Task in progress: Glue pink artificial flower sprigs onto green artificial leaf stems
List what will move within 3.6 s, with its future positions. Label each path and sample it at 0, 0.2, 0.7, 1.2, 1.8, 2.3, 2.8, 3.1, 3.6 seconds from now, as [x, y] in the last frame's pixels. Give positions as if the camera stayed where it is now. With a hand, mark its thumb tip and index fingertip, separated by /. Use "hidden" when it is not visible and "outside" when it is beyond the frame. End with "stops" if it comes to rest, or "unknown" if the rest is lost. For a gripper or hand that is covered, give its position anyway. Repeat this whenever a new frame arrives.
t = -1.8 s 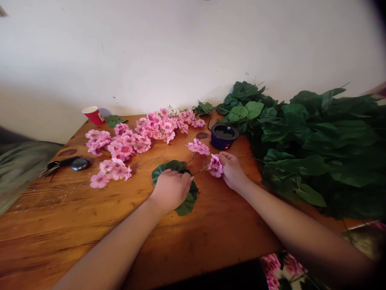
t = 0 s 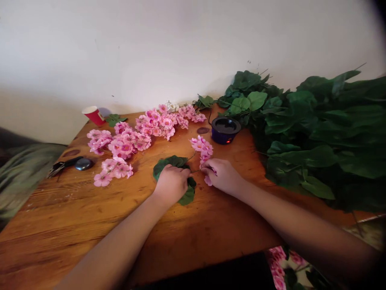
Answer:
green artificial leaf stem: [181, 173] [182, 174] [182, 173] [182, 174] [182, 178] [185, 182] [187, 178] [184, 175] [183, 173]
left hand: [185, 176]/[186, 180] [185, 176]/[186, 180] [183, 179]/[186, 181] [183, 181]/[186, 181] [184, 168]/[183, 171] [177, 175]/[180, 175] [178, 166]/[179, 166] [173, 161]/[172, 165] [171, 160]/[170, 161]
right hand: [205, 169]/[204, 174] [204, 169]/[203, 174] [198, 169]/[201, 175] [197, 171]/[201, 176] [204, 167]/[205, 170] [205, 166]/[205, 169] stops

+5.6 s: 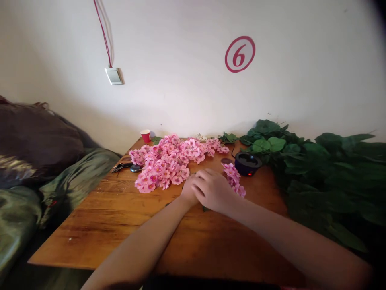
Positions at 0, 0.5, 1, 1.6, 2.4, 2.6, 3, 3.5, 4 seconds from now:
green artificial leaf stem: hidden [211, 198] [211, 199] [210, 197] [206, 178] [208, 180] [207, 176] stops
pink flower sprig: hidden [180, 172] [184, 170] [209, 171] [222, 177] [223, 175] [216, 183] [222, 198] [219, 195]
right hand: [197, 186]/[195, 186] [186, 168]/[184, 171] [187, 169]/[187, 172] [208, 179]/[210, 175] [218, 181]/[219, 175] [227, 171]/[224, 177] [217, 172]/[206, 177] [224, 177]/[221, 187] [224, 181]/[218, 190]

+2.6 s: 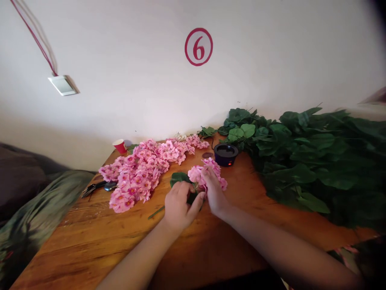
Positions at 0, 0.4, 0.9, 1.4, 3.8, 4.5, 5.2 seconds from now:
pink flower sprig: [198, 176] [192, 187] [199, 202] [196, 200] [194, 199] [195, 196] [213, 169]
left hand: [200, 193]/[193, 193] [198, 193]/[190, 178] [196, 201]/[200, 195] [194, 196]/[195, 197] [194, 195]/[197, 196] [195, 190]/[195, 194] [184, 187]/[184, 177]
right hand: [201, 171]/[201, 177] [190, 175]/[183, 182] [199, 178]/[199, 189] [199, 183]/[195, 193] [195, 184]/[192, 194] [200, 184]/[194, 194] [221, 154]/[216, 166]

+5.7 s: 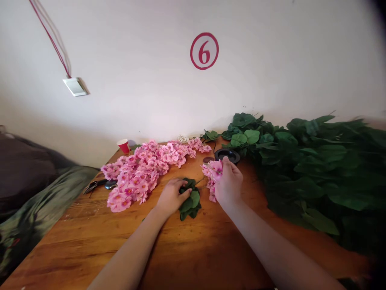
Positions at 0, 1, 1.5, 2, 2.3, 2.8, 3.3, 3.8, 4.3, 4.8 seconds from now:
pink flower sprig: [213, 172] [225, 148] [225, 150] [228, 144] [229, 141] [230, 147] [224, 147] [220, 147] [207, 177] [207, 182]
left hand: [190, 190]/[189, 187] [188, 187]/[181, 194] [187, 187]/[182, 193] [188, 187]/[182, 193] [187, 188]/[182, 192] [188, 189]/[183, 193] [188, 190]/[183, 193] [188, 190]/[184, 194] [190, 194]/[185, 196] [192, 197]/[187, 199]
right hand: [226, 156]/[220, 170] [223, 141]/[227, 148] [222, 144]/[227, 151] [225, 138]/[230, 145] [228, 133]/[234, 141] [230, 139]/[234, 145] [223, 139]/[229, 146] [219, 138]/[227, 146] [207, 162]/[218, 175] [206, 170]/[212, 182]

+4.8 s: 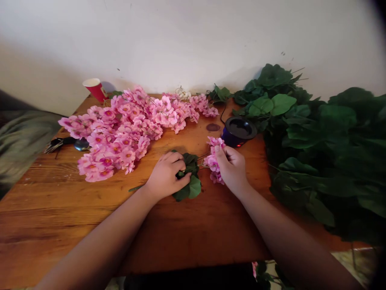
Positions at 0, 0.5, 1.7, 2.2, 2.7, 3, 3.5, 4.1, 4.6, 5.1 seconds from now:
right hand: [216, 147]/[218, 162] [214, 147]/[216, 162] [216, 148]/[220, 163] [214, 148]/[217, 162] [214, 148]/[215, 161] [213, 149]/[218, 163] [212, 149]/[214, 162] [203, 169]/[206, 154] [204, 169]/[202, 163] [198, 169]/[200, 160]

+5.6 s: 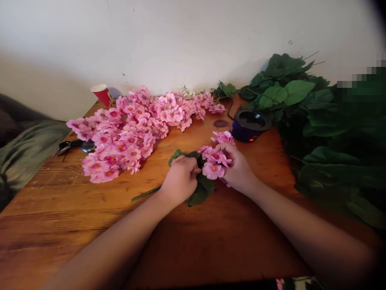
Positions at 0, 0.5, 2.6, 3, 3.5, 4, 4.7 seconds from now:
green artificial leaf stem: [197, 176] [197, 176] [195, 176] [194, 175] [195, 175] [195, 174] [207, 159]
pink flower sprig: [215, 163] [214, 163] [204, 127] [202, 128] [204, 128] [206, 128] [236, 119]
left hand: [193, 169]/[195, 176] [192, 170]/[195, 176] [196, 157]/[199, 161] [194, 153]/[196, 162] unknown
right hand: [208, 167]/[213, 157] [208, 168]/[221, 158] [222, 149]/[216, 154] [204, 167]/[205, 156] [208, 172]/[213, 160] [202, 172]/[207, 172] [215, 158]/[216, 160]

